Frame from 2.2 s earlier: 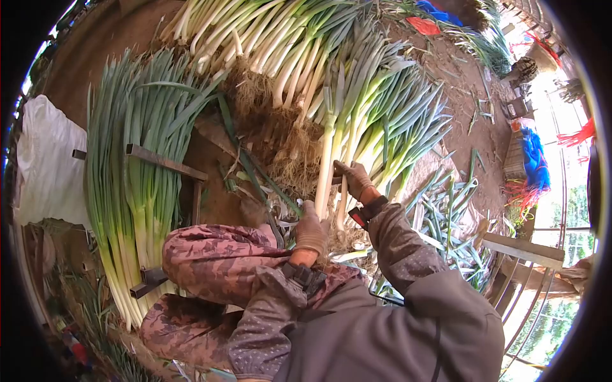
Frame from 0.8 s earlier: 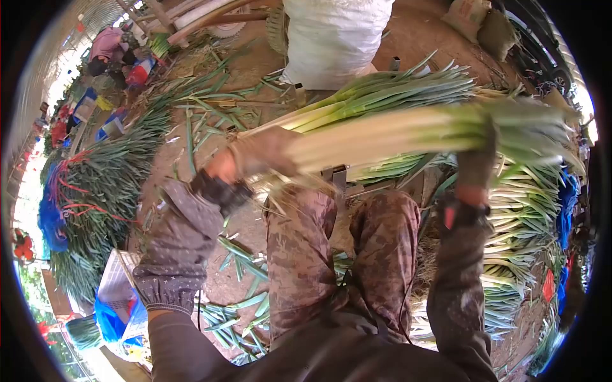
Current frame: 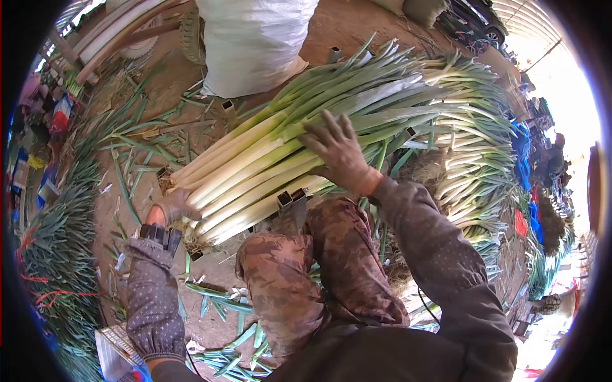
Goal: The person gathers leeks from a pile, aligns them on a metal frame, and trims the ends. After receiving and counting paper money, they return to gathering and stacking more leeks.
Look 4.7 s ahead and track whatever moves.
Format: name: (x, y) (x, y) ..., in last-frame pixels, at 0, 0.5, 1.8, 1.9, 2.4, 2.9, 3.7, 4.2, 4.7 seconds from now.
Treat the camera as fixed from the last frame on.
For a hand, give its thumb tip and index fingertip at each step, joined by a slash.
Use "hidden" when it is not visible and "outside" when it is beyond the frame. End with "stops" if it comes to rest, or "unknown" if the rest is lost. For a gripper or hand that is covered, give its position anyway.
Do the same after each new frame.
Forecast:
bunch of leeks: (301, 141) (281, 151) (327, 151) (328, 149) (329, 143) (323, 135) (348, 135) stops
long green leek leaf: hidden hidden hidden (394, 176) (407, 162) (404, 191) hidden hidden hidden
left hand: (201, 219)/(201, 199) (197, 226)/(200, 205) (253, 216)/(244, 182) (252, 216)/(245, 181) (253, 216)/(244, 182) (251, 215)/(242, 181) (255, 212)/(242, 180) (245, 205)/(237, 180) (246, 203)/(242, 176)
right hand: (313, 167)/(304, 134) (310, 153)/(283, 130) (394, 149)/(399, 120) (403, 133)/(402, 112) (399, 92)/(396, 90) (412, 108)/(408, 98) (359, 171)/(366, 132) (369, 178)/(381, 148) (441, 269)/(437, 270)

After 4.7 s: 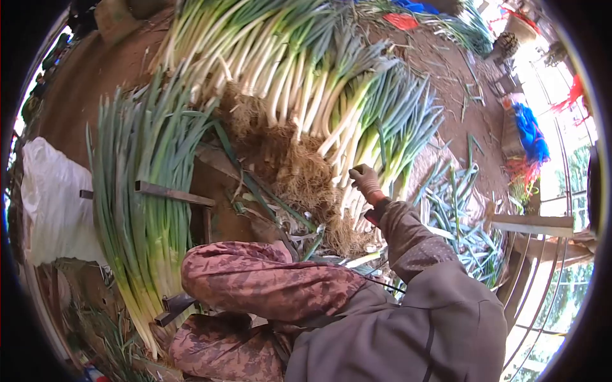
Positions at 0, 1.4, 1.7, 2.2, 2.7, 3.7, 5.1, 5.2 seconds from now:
bunch of leeks: (356, 119) (374, 117) (389, 134) (380, 136) (373, 141) (328, 235) (113, 281) (113, 280)
left hand: (172, 321)/(152, 316) (167, 305)/(149, 297) (162, 305)/(144, 297) (351, 236)/(332, 225) (347, 224)/(337, 223) (285, 347)/(273, 335) (140, 333)/(139, 332) (141, 334)/(141, 334)
right hand: (348, 171)/(349, 174) (357, 150)/(371, 144) (380, 174)/(381, 172) (348, 199)/(350, 198) (362, 195)/(359, 203) (369, 145)/(351, 141) (115, 279)/(108, 275) (116, 278)/(110, 275)

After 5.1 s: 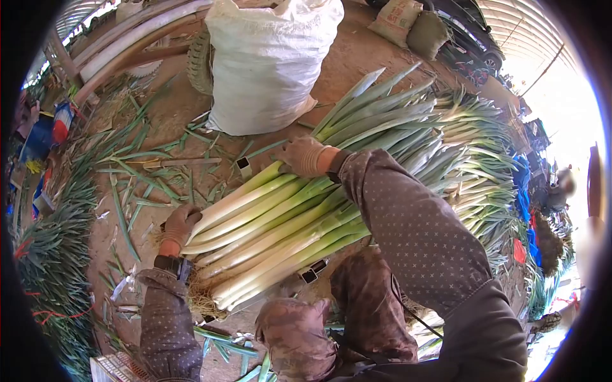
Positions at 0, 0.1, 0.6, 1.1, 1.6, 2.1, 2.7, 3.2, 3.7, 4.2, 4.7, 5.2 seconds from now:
bunch of leeks: (292, 174) (290, 174) (294, 167) (305, 159) (326, 150) (322, 147) (299, 158) (303, 163) (301, 164) (326, 124) stops
left hand: (202, 215)/(197, 211) (200, 217)/(196, 214) (215, 208)/(212, 207) (208, 216)/(207, 217) (207, 204)/(205, 206) (211, 206)/(208, 209) (207, 204)/(207, 201) (212, 230)/(191, 210) (217, 232)/(201, 212) (197, 222)/(184, 203) (207, 244)/(197, 222) (211, 242)/(206, 221)
right hand: (283, 171)/(276, 156) (282, 172)/(274, 158) (296, 163)/(300, 147) (326, 147)/(335, 123) (343, 135)/(360, 122) (341, 134)/(351, 118) (308, 152)/(308, 140) (314, 148)/(313, 134) (316, 155)/(315, 145) (431, 274)/(431, 275) (440, 316)/(436, 318) (453, 285)/(448, 288)

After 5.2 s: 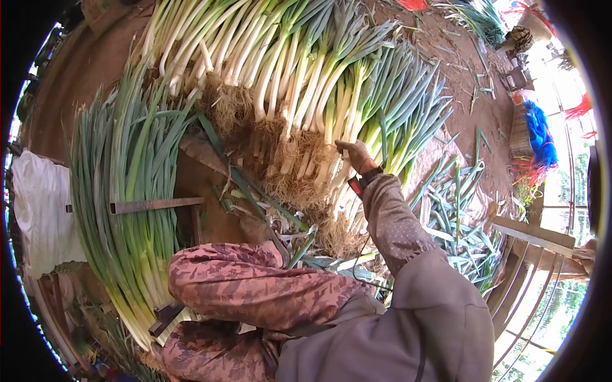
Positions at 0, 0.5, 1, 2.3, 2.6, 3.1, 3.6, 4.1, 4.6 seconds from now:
bunch of leeks: (354, 107) (354, 109) (373, 144) (370, 133) (365, 121) (385, 100) (369, 131) (378, 123) (363, 151)
pale strip of leek skin: hidden hidden hidden hidden hidden hidden hidden (319, 283) (216, 191)
left hand: (153, 339)/(141, 334) (144, 339)/(136, 329) (247, 308)/(224, 263) (341, 223)/(336, 200) (338, 215)/(334, 203) (317, 253)/(310, 246) (326, 199)/(335, 182) (318, 282)/(313, 270) (347, 231)/(344, 223)
right hand: (336, 140)/(336, 146) (341, 139)/(339, 144) (364, 186)/(359, 183) (358, 171)/(345, 168) (352, 146)/(347, 149) (375, 113)/(370, 108) (363, 138)/(358, 137) (369, 124)/(365, 127) (352, 163)/(346, 166)

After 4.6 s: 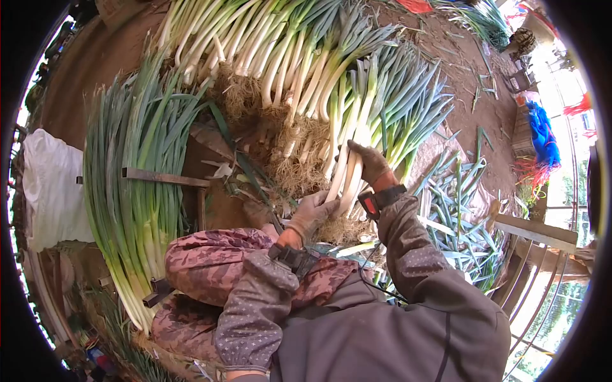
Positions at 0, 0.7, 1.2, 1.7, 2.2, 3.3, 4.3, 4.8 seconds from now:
bunch of leeks: (358, 129) (350, 128) (352, 137) (350, 124) (346, 138) (355, 141) (114, 216) (122, 226)
left hand: (342, 202)/(340, 197) (321, 207)/(321, 198) (342, 224)/(339, 207) (334, 225)/(329, 213) (334, 229)/(332, 217) (337, 229)/(338, 217) (152, 316)/(139, 298) (153, 295)/(146, 288)
right hand: (349, 142)/(344, 146) (344, 157)/(336, 167) (349, 153)/(336, 168) (365, 113)/(359, 126) (409, 181)/(410, 180) (376, 170)/(368, 170) (98, 152)/(96, 155) (128, 237)/(111, 230)

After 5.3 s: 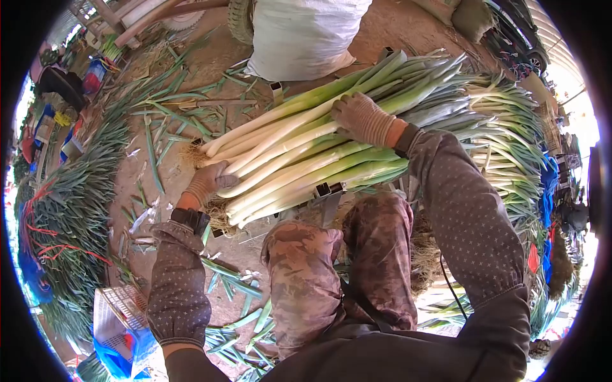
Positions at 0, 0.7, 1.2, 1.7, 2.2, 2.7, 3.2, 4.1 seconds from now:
bunch of leeks: (325, 119) (332, 112) (335, 106) (338, 109) (352, 106) stops
left hand: (238, 178)/(233, 166) (235, 176)/(228, 162) (235, 174)/(226, 165) (263, 174)/(246, 146) (282, 178)/(263, 141) stops
right hand: (342, 130)/(339, 112) (336, 113)/(328, 104) (330, 119)/(325, 93) (332, 132)/(330, 106) (369, 117)/(365, 89) (368, 116)/(369, 84) (364, 106)/(368, 77) outside

